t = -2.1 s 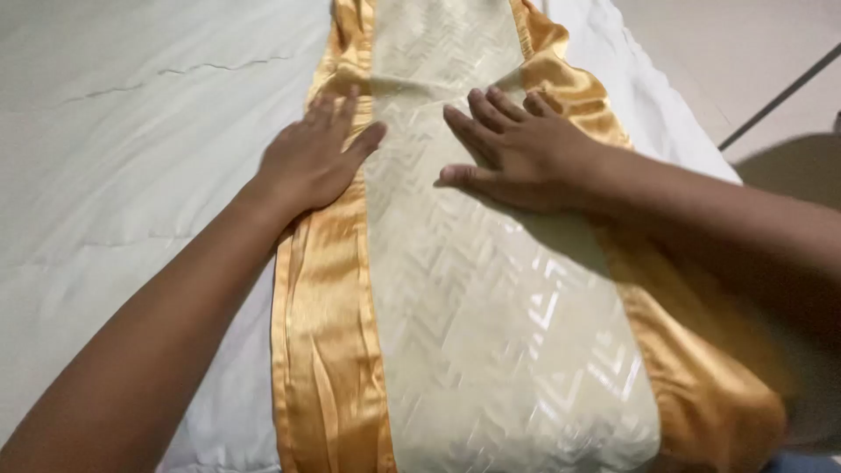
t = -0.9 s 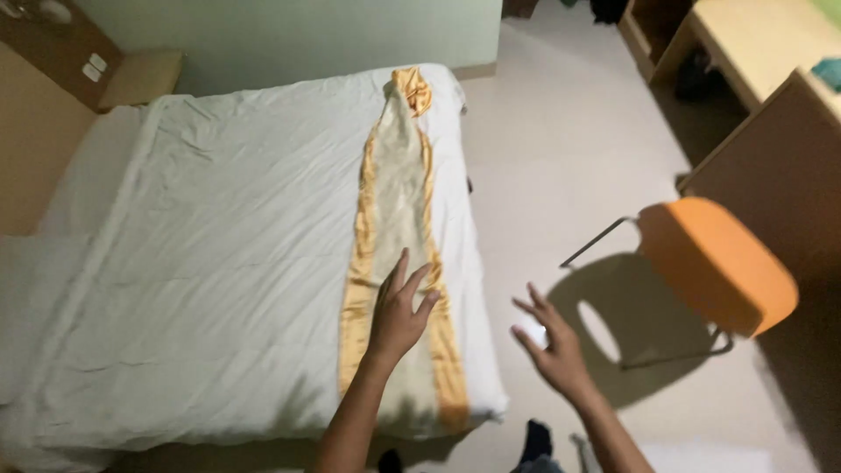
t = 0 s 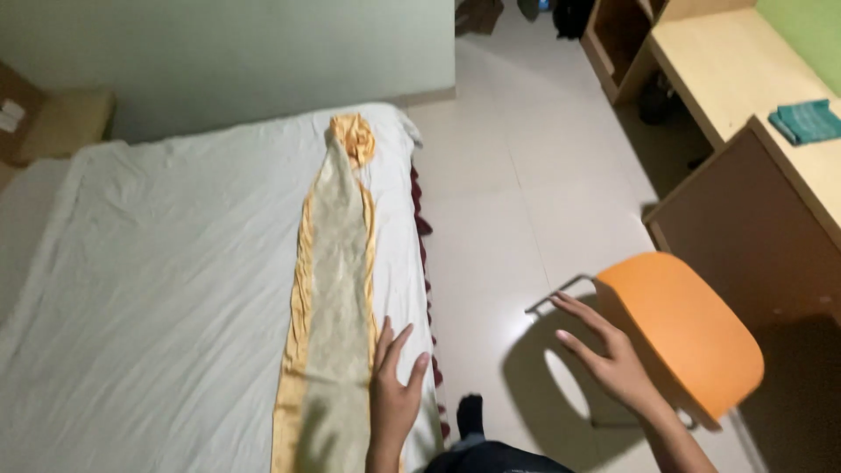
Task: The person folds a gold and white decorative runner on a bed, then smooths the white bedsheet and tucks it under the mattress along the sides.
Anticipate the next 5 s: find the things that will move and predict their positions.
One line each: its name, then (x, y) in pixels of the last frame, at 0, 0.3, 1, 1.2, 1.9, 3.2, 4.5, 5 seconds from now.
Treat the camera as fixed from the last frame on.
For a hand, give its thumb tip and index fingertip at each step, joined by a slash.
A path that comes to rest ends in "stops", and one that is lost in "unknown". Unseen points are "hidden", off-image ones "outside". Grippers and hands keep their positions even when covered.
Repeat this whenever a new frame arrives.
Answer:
left hand: (425, 354)/(411, 327) (439, 274)/(428, 255) (483, 194)/(474, 192) (481, 182)/(473, 179) (414, 156)/(406, 148) (443, 7)/(443, 7) outside outside
right hand: (560, 336)/(554, 304) (598, 264)/(580, 250) (599, 182)/(597, 185) (591, 164)/(585, 160) (536, 127)/(538, 99) outside outside outside

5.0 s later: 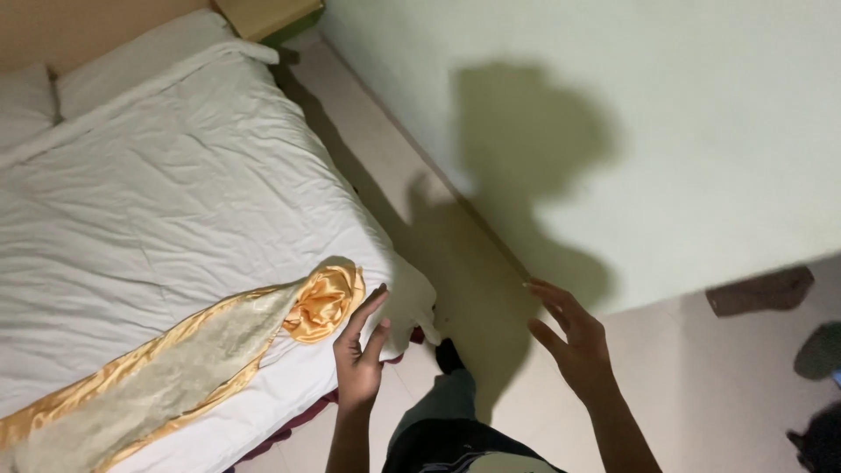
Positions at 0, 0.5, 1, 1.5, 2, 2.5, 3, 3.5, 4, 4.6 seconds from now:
gold and cream satin bed runner: (171, 381) (171, 381) (171, 381) (171, 381) (171, 381) (171, 381) (261, 354) (291, 369) (278, 373) (279, 373)
left hand: (384, 325)/(384, 294) (305, 270)/(297, 248) (244, 288)/(228, 275) (299, 288)/(277, 289) (319, 318)/(293, 331) (349, 323)/(316, 346) (333, 341)/(315, 355) (335, 351)/(331, 355) (284, 390)/(290, 397) (286, 414)/(281, 410)
right hand: (529, 323)/(531, 289) (448, 243)/(446, 214) (337, 210)/(318, 197) (322, 194)/(298, 190) (310, 247)/(295, 248) (343, 304)/(324, 321) (342, 337)/(324, 347) (327, 333)/(310, 339) (315, 333)/(307, 331) (311, 323)/(305, 321)

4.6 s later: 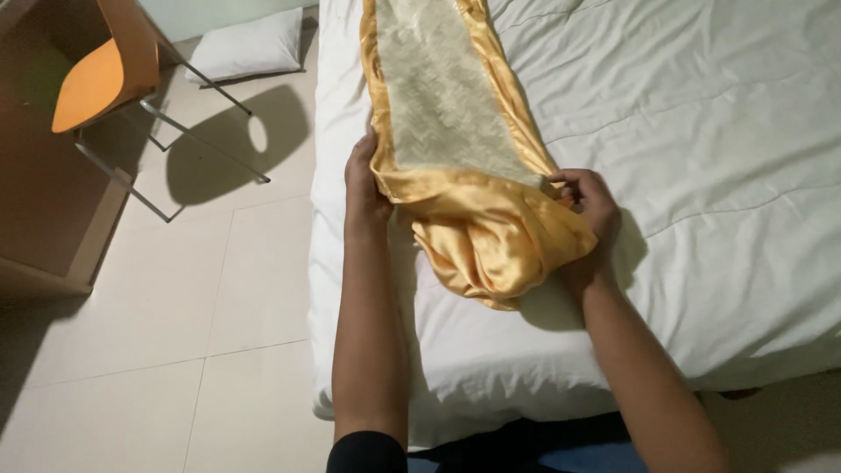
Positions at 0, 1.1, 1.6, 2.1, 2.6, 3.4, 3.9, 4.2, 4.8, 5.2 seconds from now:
gold and cream satin bed runner: (453, 125) (453, 133) (448, 144) (461, 144) (465, 143) (465, 162) (454, 115) (450, 105) (451, 121) (445, 128)
left hand: (368, 129)/(385, 126) (466, 183)/(453, 156) (370, 171)/(356, 176) (352, 158)/(356, 171) (354, 181)/(354, 185) (379, 107)/(379, 108) (363, 70)/(354, 76) (353, 61)/(349, 69) (338, 61)/(342, 81) (322, 68)/(325, 87)
right hand: (546, 195)/(554, 180) (491, 180)/(482, 151) (546, 155)/(555, 151) (602, 124)/(603, 136) (594, 139)/(593, 152) (398, 151)/(391, 122) (392, 123)/(391, 101) (388, 123)/(388, 100) stops

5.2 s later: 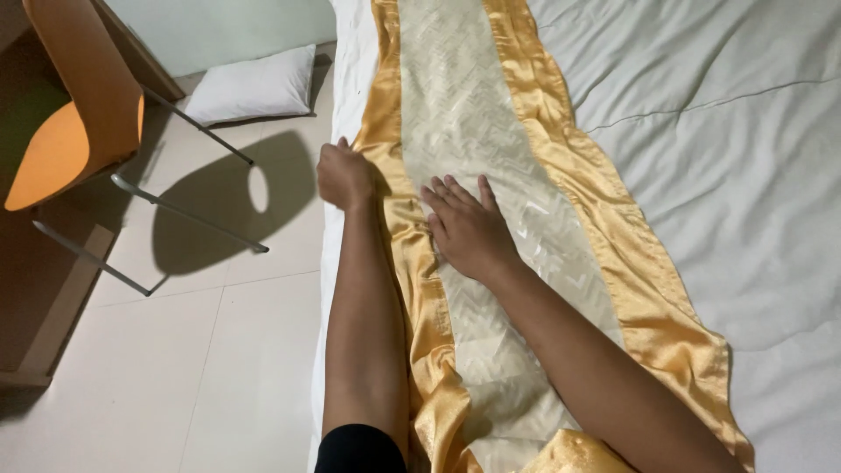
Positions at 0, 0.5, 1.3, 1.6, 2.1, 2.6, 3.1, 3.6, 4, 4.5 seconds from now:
gold and cream satin bed runner: (497, 204) (488, 217) (592, 413) outside outside outside outside outside outside outside
left hand: (348, 140)/(351, 159) (410, 230)/(396, 218) outside outside outside outside outside outside outside outside
right hand: (433, 215)/(427, 186) (437, 215)/(439, 192) outside outside outside outside outside outside outside outside

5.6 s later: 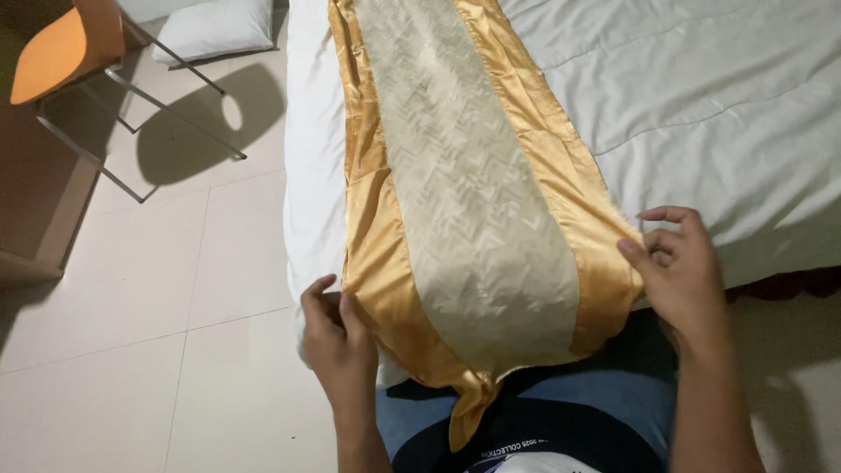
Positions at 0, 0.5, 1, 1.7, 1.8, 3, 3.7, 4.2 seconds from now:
gold and cream satin bed runner: (470, 177) (469, 179) (456, 187) (472, 178) (464, 185) (483, 223) (470, 230) (469, 232)
left hand: (345, 294)/(340, 285) (417, 285)/(396, 258) (375, 265)/(363, 253) (462, 276)/(436, 232) (436, 281)/(403, 238) (425, 359)/(402, 359) (480, 375)/(472, 353) (457, 374)/(458, 360)
right hand: (623, 244)/(650, 220) (550, 261)/(563, 233) (476, 282)/(480, 228) (493, 266)/(485, 231) (529, 253)/(529, 218) (577, 321)/(594, 310) (508, 387)/(514, 379) (542, 371)/(549, 369)

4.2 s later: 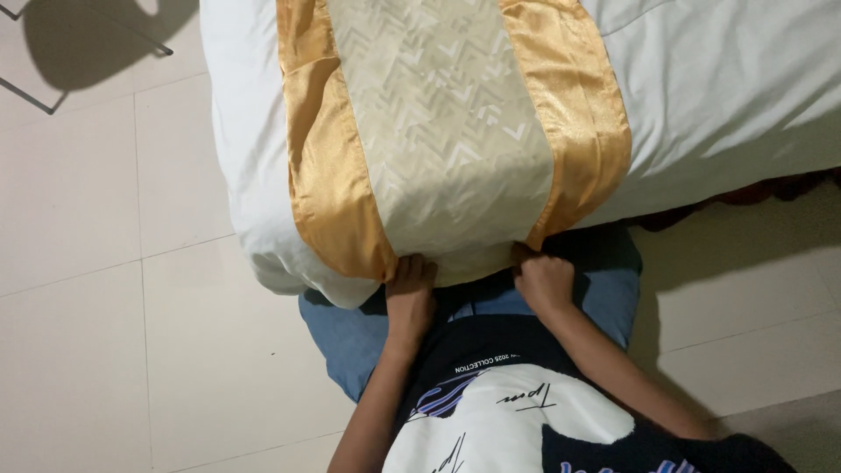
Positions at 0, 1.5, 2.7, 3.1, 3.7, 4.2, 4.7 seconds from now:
gold and cream satin bed runner: (447, 125) (444, 100) (436, 77) (435, 55) (414, 31) (419, 34) (425, 31)
left hand: (433, 285)/(433, 271) (395, 187)/(351, 136) outside outside outside outside outside
right hand: (523, 277)/(530, 275) (521, 166)/(536, 101) outside outside outside outside outside

